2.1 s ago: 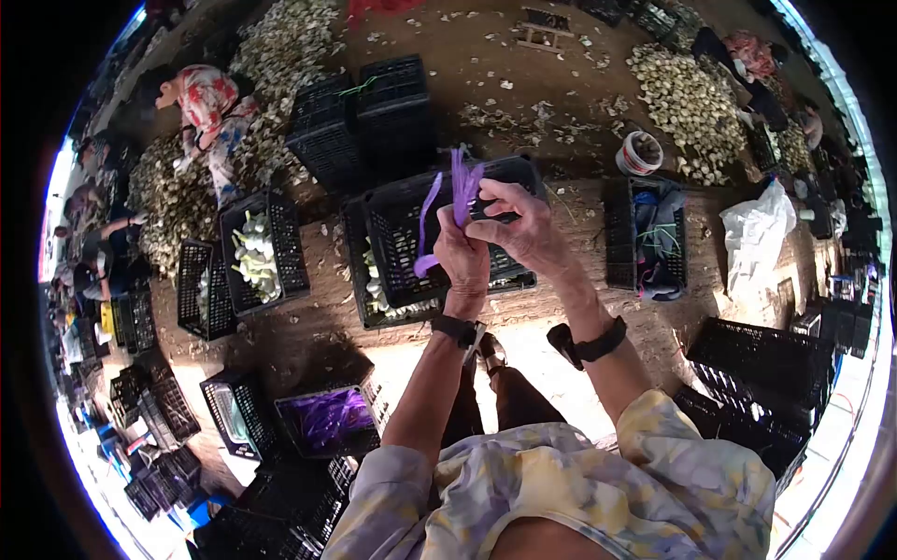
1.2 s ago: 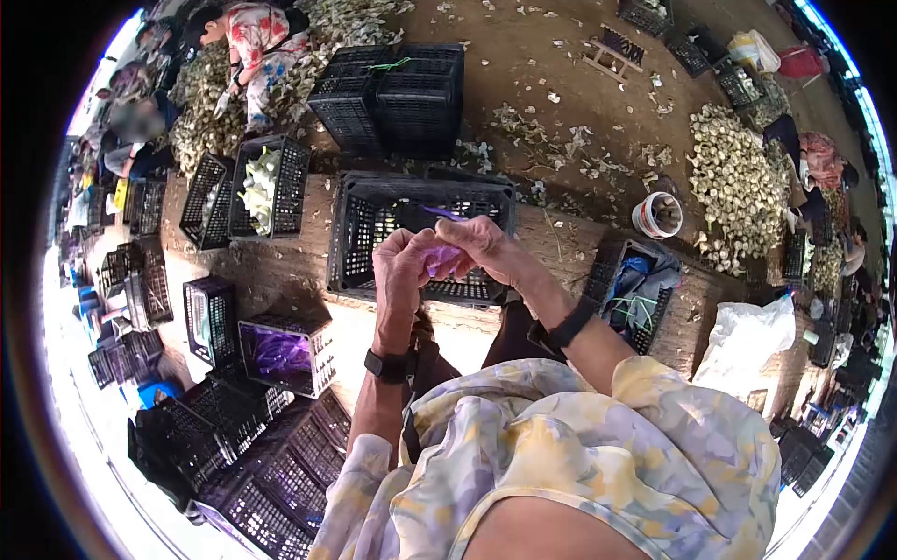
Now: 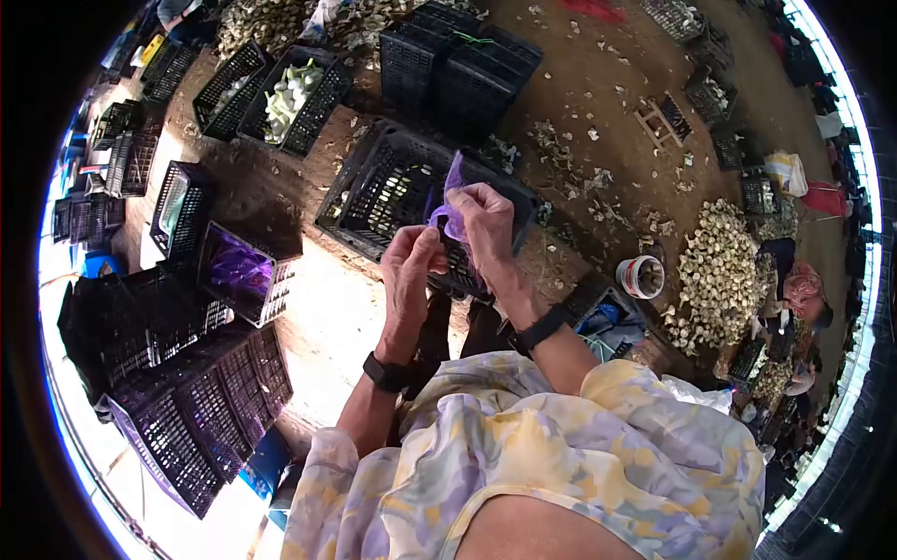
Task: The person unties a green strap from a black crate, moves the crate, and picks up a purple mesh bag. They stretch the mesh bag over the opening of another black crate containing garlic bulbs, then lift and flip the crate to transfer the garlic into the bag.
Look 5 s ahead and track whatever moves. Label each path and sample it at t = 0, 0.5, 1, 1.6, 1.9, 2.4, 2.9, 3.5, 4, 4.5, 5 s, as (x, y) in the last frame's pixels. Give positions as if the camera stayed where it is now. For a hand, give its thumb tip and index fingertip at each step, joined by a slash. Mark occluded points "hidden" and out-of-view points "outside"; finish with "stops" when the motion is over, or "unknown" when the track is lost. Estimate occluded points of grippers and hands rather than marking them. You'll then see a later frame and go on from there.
purple mesh bag: (451, 207) (495, 213) (442, 210) (460, 201) (490, 191) (449, 198) (430, 205) (421, 180) (387, 180) (389, 191) (383, 194)
left hand: (430, 231)/(439, 236) (379, 217)/(387, 222) (444, 214)/(443, 226) (470, 195)/(473, 199) (433, 203)/(428, 207) (307, 222)/(304, 233) (330, 231)/(343, 248) (336, 259)/(351, 265) (335, 246)/(349, 262) (324, 274)/(334, 272) (329, 262)/(337, 266)
right hand: (454, 192)/(455, 205) (503, 178)/(497, 191) (450, 209)/(447, 201) (481, 187)/(480, 190) (553, 172)/(546, 172) (574, 142)/(572, 146) (507, 143)/(507, 150) (444, 104)/(453, 114) (406, 115)/(421, 127) (436, 134)/(448, 137) (433, 120)/(434, 128)

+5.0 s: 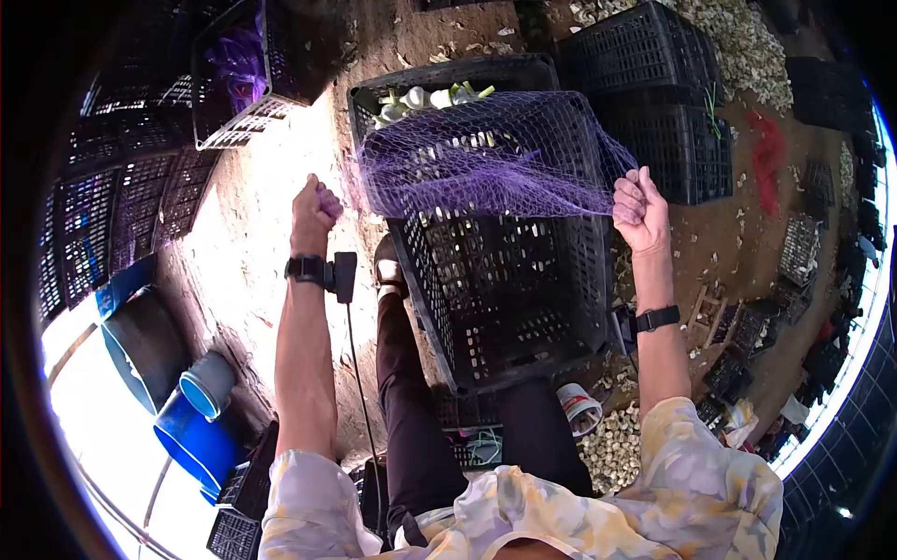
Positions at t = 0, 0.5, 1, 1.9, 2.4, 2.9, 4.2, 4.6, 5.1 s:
purple mesh bag: (476, 168) (476, 184) (475, 196) (502, 191) (511, 204) (532, 229) (507, 242) (513, 240) (473, 332)
empty black plastic crate: (493, 249) (493, 249) (493, 249) (493, 249) (493, 249) (493, 249) (498, 245) (508, 252) (460, 304)
left hand: (312, 170)/(316, 187) (360, 257)/(362, 252) (319, 236)/(317, 214) (370, 125)/(376, 129) (345, 175)/(355, 196) (336, 252)/(350, 254) (429, 337)/(435, 332) (422, 242)/(404, 230) (355, 332)/(353, 306)
right hand: (647, 168)/(638, 178) (620, 227)/(618, 227) (628, 220)/(609, 229) (644, 237)/(635, 253) (637, 253)/(636, 270) (667, 302)/(661, 317) (601, 287)/(584, 284) (586, 228)/(590, 204) (564, 362)/(593, 323)

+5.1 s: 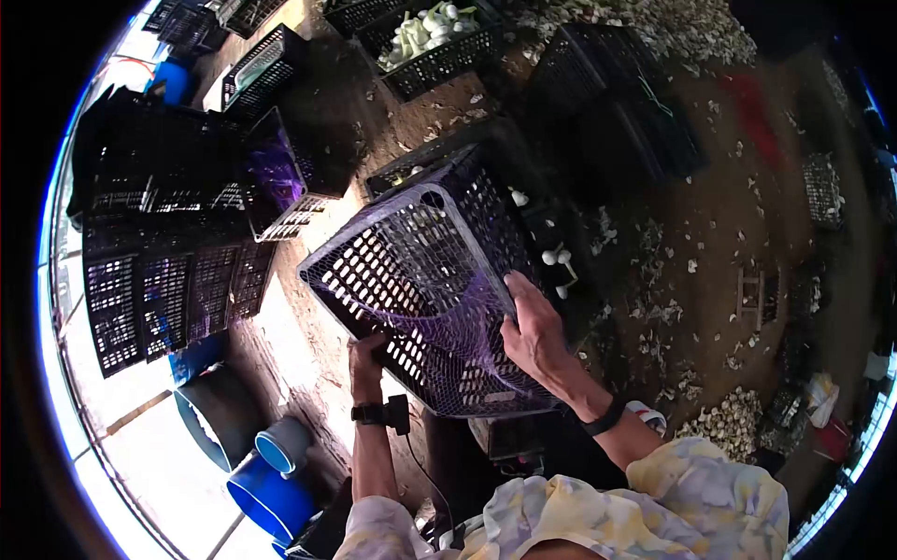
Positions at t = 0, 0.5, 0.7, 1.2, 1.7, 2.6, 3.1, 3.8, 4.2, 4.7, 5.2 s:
purple mesh bag: (451, 315) (361, 360) (437, 340) (527, 306) (509, 282) (523, 290) (531, 299) (433, 285) (88, 385) hidden hidden
empty black plastic crate: (435, 294) (339, 325) (422, 327) (517, 302) (506, 290) (516, 286) (518, 303) (416, 287) (103, 356) hidden (59, 317)
left hand: (382, 337)/(379, 320) (307, 372)/(304, 354) (369, 342)/(371, 317) (418, 267)/(429, 269) (423, 217)/(424, 220) (434, 202)/(436, 204) (420, 281)/(415, 280) (308, 447)/(316, 441) (112, 471)/(114, 433) unknown
right hand: (509, 318)/(513, 279) (424, 389)/(415, 352) (518, 345)/(516, 319) (622, 228)/(614, 237) (586, 188)/(589, 195) (579, 181)/(581, 188) (602, 256)/(594, 263) (529, 335)/(525, 318) (106, 378)/(99, 343) unknown

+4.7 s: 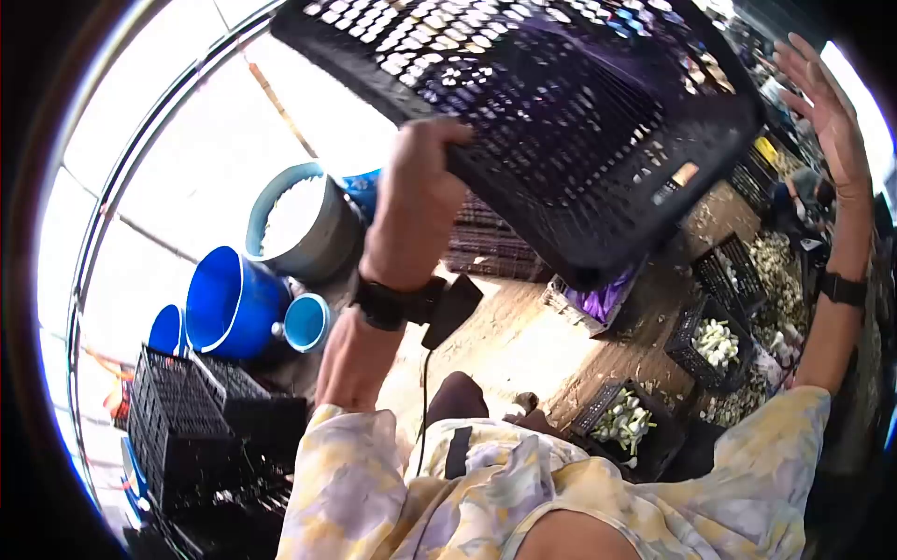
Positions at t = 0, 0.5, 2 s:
purple mesh bag: (561, 84) (529, 51) hidden
empty black plastic crate: (540, 112) (517, 39) hidden
left hand: (456, 169)/(468, 140) (495, 26)/(497, 26) (566, 470)/(565, 466)
right hand: (815, 75)/(790, 42) (755, 343)/(746, 342) (615, 480)/(617, 479)

